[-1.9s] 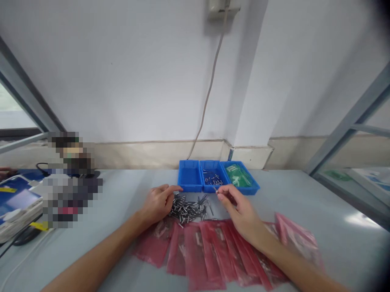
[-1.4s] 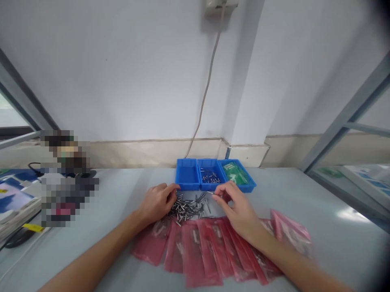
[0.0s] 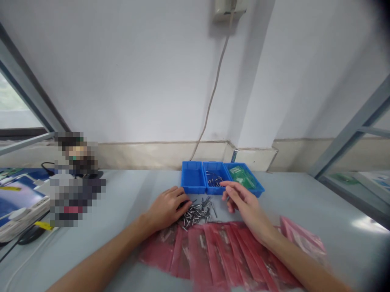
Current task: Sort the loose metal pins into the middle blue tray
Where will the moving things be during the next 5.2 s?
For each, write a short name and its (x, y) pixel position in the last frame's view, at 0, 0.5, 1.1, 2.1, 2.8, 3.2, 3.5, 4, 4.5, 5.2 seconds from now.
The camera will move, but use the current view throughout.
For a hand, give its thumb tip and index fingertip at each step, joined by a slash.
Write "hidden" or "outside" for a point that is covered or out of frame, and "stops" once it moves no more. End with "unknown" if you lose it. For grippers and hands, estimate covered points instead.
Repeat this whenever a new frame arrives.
small metal pin: hidden hidden hidden (218, 204) (220, 201) (220, 203) (218, 204) (227, 197) (225, 200) (223, 194)
left hand: (191, 202)/(189, 205) (198, 218)/(197, 205) (197, 214)/(199, 206) stops
right hand: (226, 186)/(221, 187) (215, 210)/(211, 210) (216, 208)/(215, 213) (219, 203)/(218, 205) (223, 199)/(221, 204) (221, 201)/(220, 206) (218, 203)/(216, 208) (223, 197)/(222, 201) (222, 198)/(225, 204) (226, 194)/(221, 197)

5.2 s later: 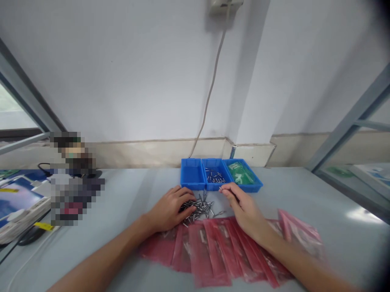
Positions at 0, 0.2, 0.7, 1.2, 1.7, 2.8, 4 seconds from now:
small metal pin: (221, 190) (219, 184) (217, 189) (217, 189) (221, 189) (224, 181) hidden
right hand: (225, 189)/(220, 193) (227, 189)/(218, 185) (223, 191)/(220, 194) (223, 191)/(218, 194) (224, 188)/(219, 190) (225, 184)/(223, 189) (217, 204)/(215, 205)

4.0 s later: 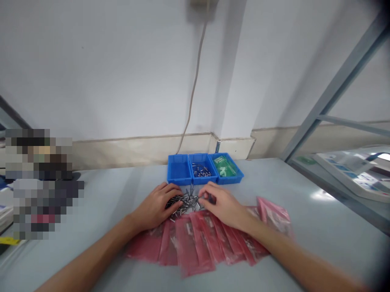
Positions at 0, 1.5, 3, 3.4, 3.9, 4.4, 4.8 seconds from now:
left hand: (182, 202)/(185, 198) (182, 202)/(184, 198) (184, 204)/(189, 194) (184, 204)/(189, 197) (187, 214)/(189, 197) (180, 232)/(189, 193) (182, 213)/(188, 194)

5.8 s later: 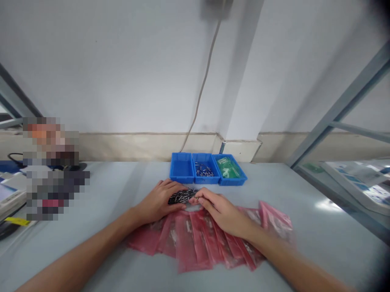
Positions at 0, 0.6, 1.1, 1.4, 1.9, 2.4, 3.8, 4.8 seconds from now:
left hand: (185, 207)/(188, 192) (186, 205)/(188, 191) (186, 207)/(188, 189) (183, 199)/(187, 190) stops
right hand: (199, 197)/(193, 202) (199, 196)/(193, 201) (198, 196)/(192, 201) (198, 196)/(193, 201) (199, 194)/(195, 201) (204, 186)/(202, 189) (205, 185)/(203, 189) (206, 186)/(210, 190)

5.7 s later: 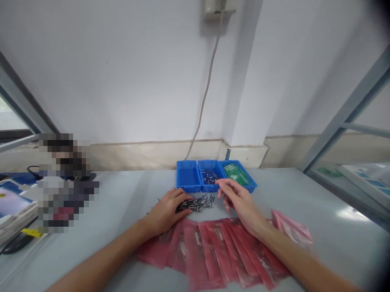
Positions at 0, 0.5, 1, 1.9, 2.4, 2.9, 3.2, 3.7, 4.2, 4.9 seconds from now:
right hand: (220, 182)/(218, 186) (209, 208)/(204, 200) (213, 203)/(209, 204) (217, 197)/(210, 195) (217, 194)/(211, 194) (219, 193)/(212, 195) (220, 192)/(213, 195) (220, 191)/(219, 199) (216, 195)/(214, 200) (213, 197)/(215, 205)

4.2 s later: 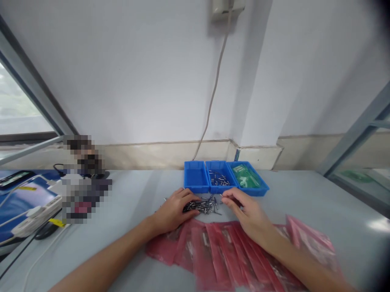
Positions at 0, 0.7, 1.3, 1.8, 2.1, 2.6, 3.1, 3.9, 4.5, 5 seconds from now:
small metal pin: (223, 197) (218, 198) (223, 190) (221, 193) (222, 189) (225, 190) (223, 193) (218, 193) stops

